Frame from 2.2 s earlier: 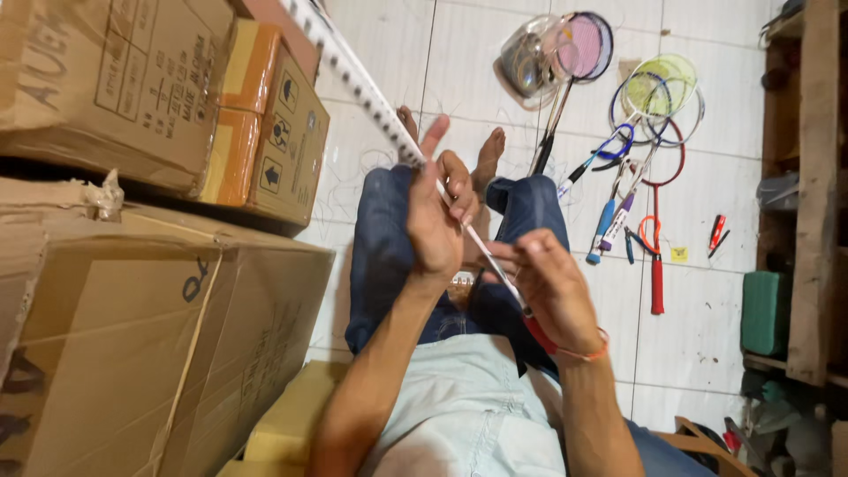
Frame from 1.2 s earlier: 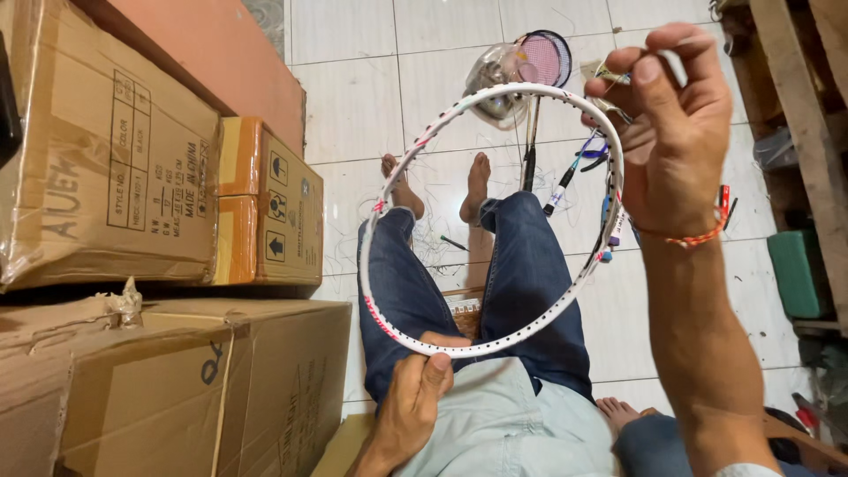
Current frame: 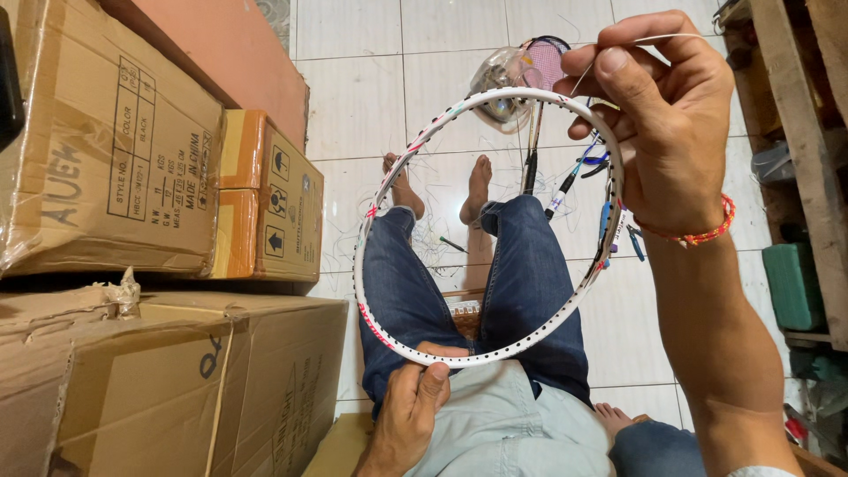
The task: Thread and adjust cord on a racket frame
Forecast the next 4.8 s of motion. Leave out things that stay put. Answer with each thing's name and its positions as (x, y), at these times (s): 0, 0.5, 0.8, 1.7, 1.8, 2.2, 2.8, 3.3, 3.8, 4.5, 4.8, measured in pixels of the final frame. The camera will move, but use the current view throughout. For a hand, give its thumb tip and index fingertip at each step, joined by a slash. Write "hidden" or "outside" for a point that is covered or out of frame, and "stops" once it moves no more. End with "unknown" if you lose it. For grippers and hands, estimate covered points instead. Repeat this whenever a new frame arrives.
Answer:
white and pink badminton racket frame: (444, 360) (445, 361) (444, 361) (439, 354) (437, 338) (473, 292) (485, 307) stops
thin white racket string: (584, 73) (579, 80) (572, 85) (603, 78) (578, 126) (498, 280) (495, 291) stops
left hand: (438, 363)/(465, 358) (438, 362)/(465, 359) (440, 362)/(467, 359) (445, 359)/(461, 352) (442, 347)/(464, 335) (472, 306)/(482, 292) (484, 325)/(496, 299) stops
right hand: (602, 53)/(610, 45) (598, 64)/(597, 55) (592, 74)/(588, 71) (562, 106)/(567, 92) (555, 116)/(564, 68) (514, 265)/(513, 258) (509, 277)/(508, 272) stops

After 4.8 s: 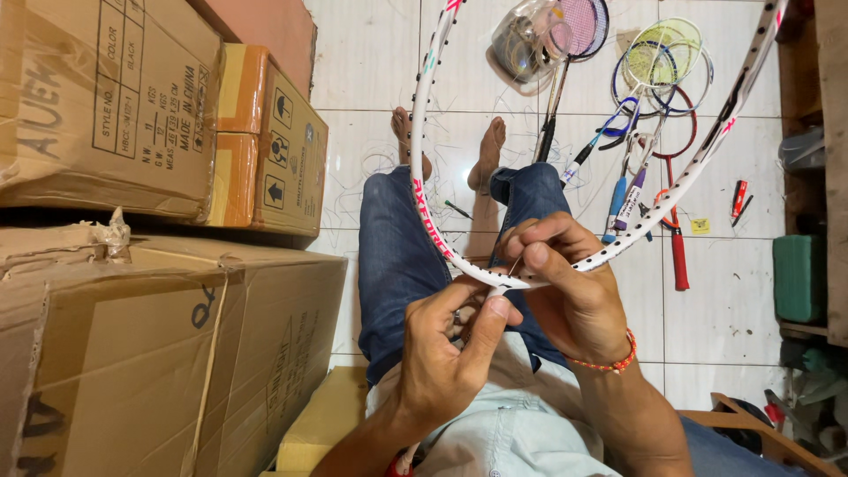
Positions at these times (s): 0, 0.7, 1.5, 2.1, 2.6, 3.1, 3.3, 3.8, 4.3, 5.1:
white and pink badminton racket frame: (504, 281) (493, 277) (462, 244) (472, 251) (473, 254) (474, 269) (460, 318) (449, 336) stops
thin white racket string: (515, 265) (528, 219) (473, 279) (487, 271) (489, 277) (504, 251) (556, 237) (571, 252) stops
left hand: (503, 300)/(512, 281) (505, 298)/(502, 298) (455, 252)/(476, 271) (469, 247)/(489, 281) (466, 262)/(488, 236) (471, 278)/(487, 250) (464, 326)/(484, 320) (449, 346)/(471, 333) stops
right hand: (533, 251)/(532, 246) (512, 266)/(500, 271) (495, 308)/(491, 306) (490, 299)/(480, 301) (497, 275)/(487, 255) (524, 244)/(513, 247) (660, 132)/(655, 138) (625, 143)/(618, 155) stops

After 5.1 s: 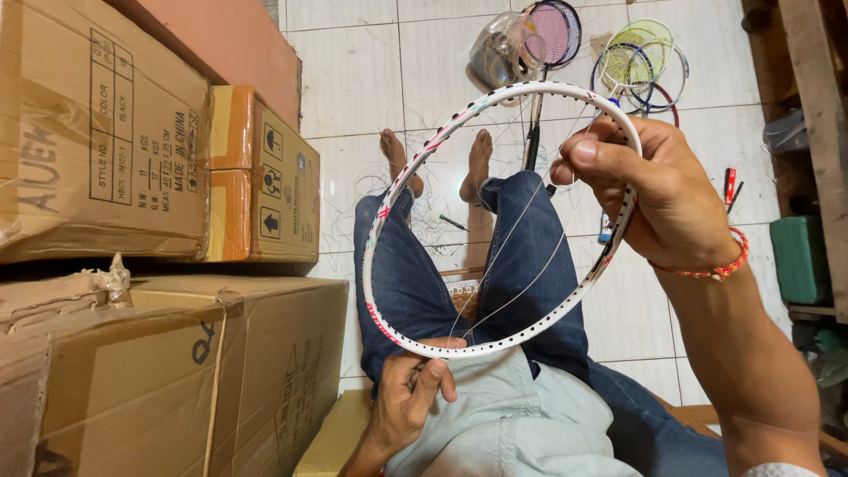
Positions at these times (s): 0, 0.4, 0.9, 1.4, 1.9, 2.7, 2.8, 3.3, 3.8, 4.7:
white and pink badminton racket frame: (437, 352) (437, 353) (423, 343) (429, 350) (427, 352) (418, 325) (433, 301) (451, 270) (462, 280) (449, 277)
thin white racket string: (543, 258) (537, 240) (500, 210) (524, 193) (521, 193) (509, 188) (482, 210) (478, 232) (485, 227) (466, 226)
left hand: (439, 363)/(462, 346) (439, 364)/(462, 347) (421, 352)/(447, 335) (428, 360)/(453, 342) (428, 361)/(453, 345) (415, 331)/(444, 319) (431, 311)/(457, 297) (449, 278)/(476, 267) (479, 290)/(464, 321) (472, 284)/(453, 321)
right hand: (578, 149)/(576, 158) (579, 159)/(581, 139) (819, 75)/(816, 82) (644, 54)/(668, 21) (645, 53)/(655, 24) (547, 170)/(599, 129) (548, 145)/(563, 90) (516, 261)/(522, 274) (498, 246)/(497, 246) (490, 273)/(467, 268)

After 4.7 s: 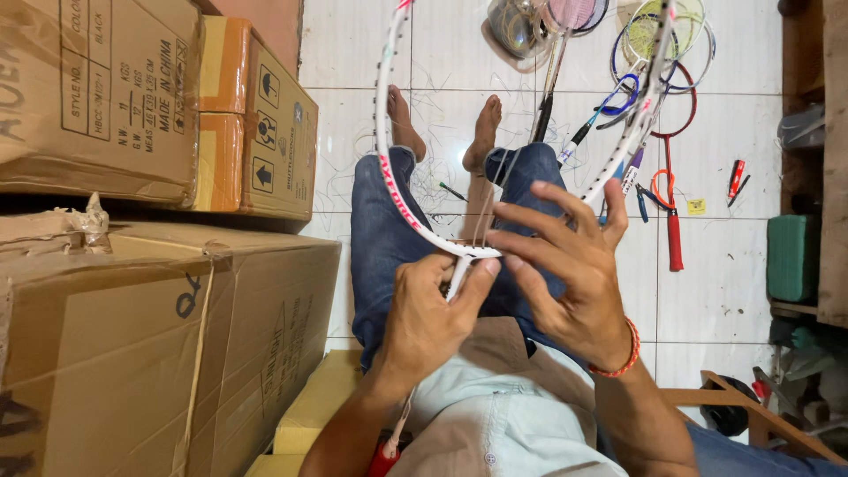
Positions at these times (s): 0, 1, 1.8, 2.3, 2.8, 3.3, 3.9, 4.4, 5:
white and pink badminton racket frame: (466, 253) (440, 240) (322, 217) (341, 213) (291, 213) (211, 212) (329, 196) (275, 217) (431, 218)
thin white racket string: (493, 199) (485, 199) (485, 202) (519, 211) (520, 183) (525, 164) (494, 162) (501, 169) (470, 183)
left hand: (491, 263)/(466, 299) (468, 258)/(467, 270) (358, 209)/(357, 233) (373, 217)/(364, 241) (335, 210)/(330, 238) (269, 213)/(277, 242) (369, 196)/(368, 216) (302, 223)/(326, 220) (453, 234)/(466, 247)
right hand: (515, 252)/(488, 245) (511, 250)/(513, 254) (565, 168)/(592, 192) (577, 179)/(601, 199) (574, 173)/(589, 187) (593, 163)/(598, 165) (550, 149)/(541, 156) (527, 182)/(540, 197) (479, 258)/(468, 256)

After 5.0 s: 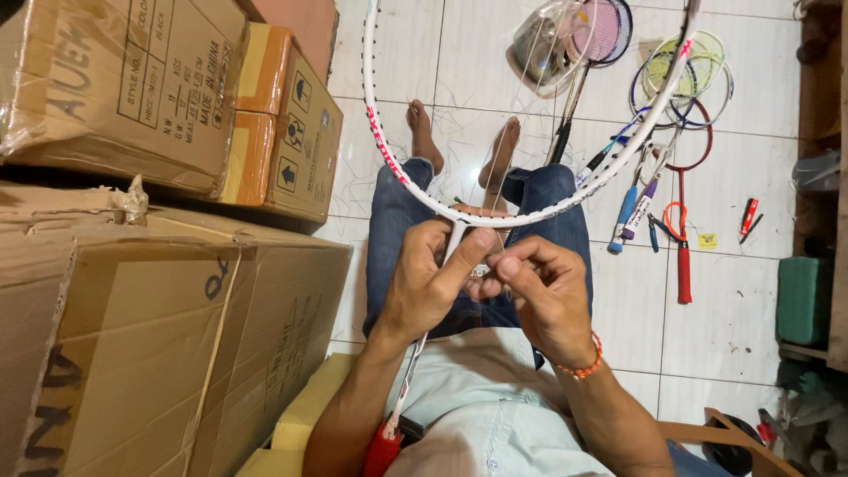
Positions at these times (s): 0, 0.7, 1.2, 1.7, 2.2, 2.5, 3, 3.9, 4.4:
white and pink badminton racket frame: (461, 220) (459, 226) (461, 233) (463, 266) (463, 330) (465, 334) (467, 337) (457, 328) (458, 327)
thin white racket string: (498, 192) (495, 194) (497, 195) (516, 199) (584, 227) (587, 231) (592, 227) (577, 233) (570, 205)
left hand: (482, 236)/(492, 250) (480, 241)/(497, 241) (492, 243)/(507, 260) (486, 275)/(493, 240) (488, 339)/(499, 344) (492, 341)/(505, 348) (496, 345)/(509, 346) (482, 339)/(492, 333) (485, 335)/(497, 330)
right hand: (501, 262)/(491, 261) (503, 262)/(494, 263) (499, 252)/(492, 245) (528, 234)/(524, 234) (677, 109)/(669, 113) (681, 115)/(682, 119) (702, 98)/(693, 100) outside (784, 10)/outside

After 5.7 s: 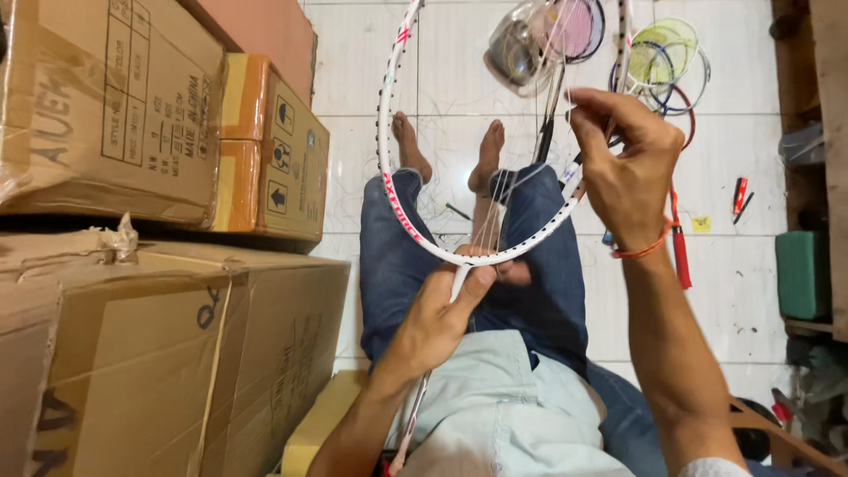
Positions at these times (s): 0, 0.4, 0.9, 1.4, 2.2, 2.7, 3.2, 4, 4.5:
white and pink badminton racket frame: (465, 262) (455, 253) (454, 270) (454, 270) (421, 244) (427, 250) (353, 245) (408, 242) (406, 240)
thin white racket string: (510, 192) (500, 199) (501, 207) (502, 207) (461, 199) (504, 288) (490, 214) (465, 192) (454, 198)
left hand: (488, 265)/(521, 271) (478, 262)/(487, 264) (473, 277)/(490, 261) (472, 279)/(488, 260) (450, 247)/(473, 272) (454, 260)/(478, 274) (376, 253)/(406, 256) (426, 246)/(432, 279) (422, 243)/(429, 247)
right hand: (577, 111)/(571, 95) (533, 227)/(534, 218) (508, 234)/(506, 228) (506, 237)/(504, 231) (627, 311)/(614, 308) (529, 326)/(563, 335) (581, 185)/(587, 190) (493, 233)/(501, 269) (467, 241)/(473, 278)

